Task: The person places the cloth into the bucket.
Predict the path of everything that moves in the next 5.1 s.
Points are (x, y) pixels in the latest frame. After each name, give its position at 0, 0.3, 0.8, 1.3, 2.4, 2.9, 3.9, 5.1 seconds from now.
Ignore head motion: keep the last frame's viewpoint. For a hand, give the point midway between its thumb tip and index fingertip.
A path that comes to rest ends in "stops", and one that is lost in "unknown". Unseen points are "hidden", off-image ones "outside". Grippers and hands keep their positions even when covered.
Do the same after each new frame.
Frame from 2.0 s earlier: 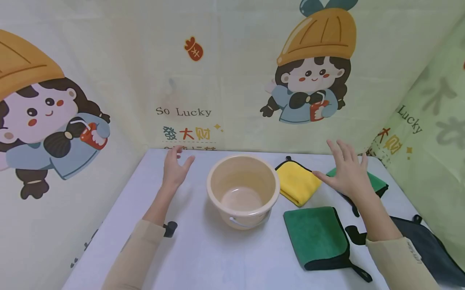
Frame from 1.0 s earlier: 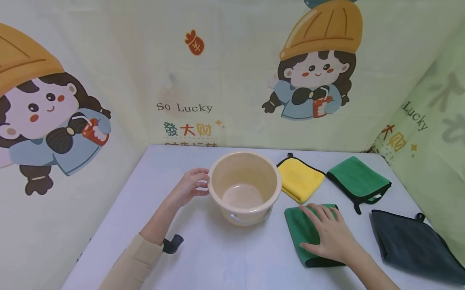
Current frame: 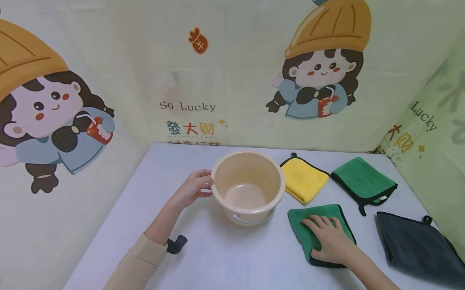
green cloth with black trim: (322, 234) (323, 230) (324, 226) (329, 215) (270, 166) (252, 165) (246, 172) (245, 184)
right hand: (308, 239) (309, 234) (310, 231) (313, 216) (257, 171) (235, 179) (230, 187) (231, 196)

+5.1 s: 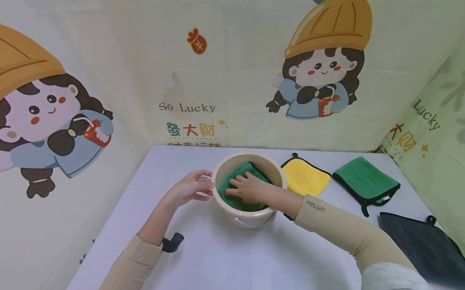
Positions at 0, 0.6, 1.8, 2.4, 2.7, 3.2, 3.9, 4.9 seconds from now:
yellow cloth with black trim: (306, 177) (306, 177) (305, 178) (305, 178) (306, 174) (295, 150) (253, 169) (250, 182)
right hand: (232, 198) (236, 190) (287, 177) (290, 174) (294, 167) (291, 146) (242, 176) (233, 200)

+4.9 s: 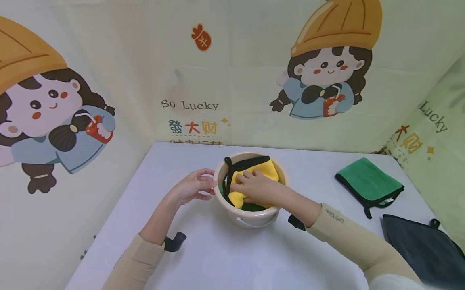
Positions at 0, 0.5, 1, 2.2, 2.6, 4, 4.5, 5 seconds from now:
dark gray cloth: (425, 249) (425, 249) (425, 249) (421, 246) (420, 246) (418, 227) (404, 189) (348, 159)
right hand: (235, 199) (236, 202) (242, 196) (404, 232) (414, 249) (416, 230) (390, 189) (333, 164)

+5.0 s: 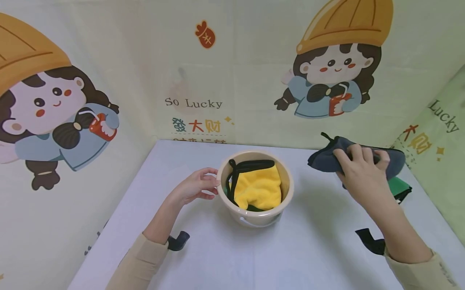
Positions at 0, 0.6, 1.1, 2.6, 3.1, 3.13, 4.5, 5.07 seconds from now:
dark gray cloth: (356, 160) (284, 164) (260, 175) (260, 186) (262, 191) stops
green cloth with black trim: (397, 187) (397, 187) (397, 187) (397, 187) (397, 187) (397, 187) (397, 187) (382, 184)
right hand: (339, 166) (272, 177) (247, 188) (245, 202) (252, 192) (254, 189) (360, 166) (363, 178)

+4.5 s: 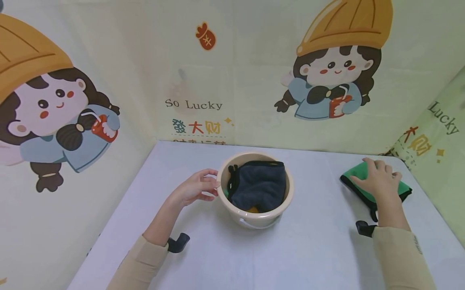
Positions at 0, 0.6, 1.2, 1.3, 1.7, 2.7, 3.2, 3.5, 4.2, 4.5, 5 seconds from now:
green cloth with black trim: (375, 183) (376, 182) (378, 180) (378, 180) (379, 180) (356, 164) (321, 148) (293, 151) (256, 171) (251, 175) (249, 178)
right hand: (359, 167) (362, 179) (365, 180) (366, 181) (367, 181) (353, 164) (317, 152) (289, 155) (249, 185) (242, 193) (240, 195)

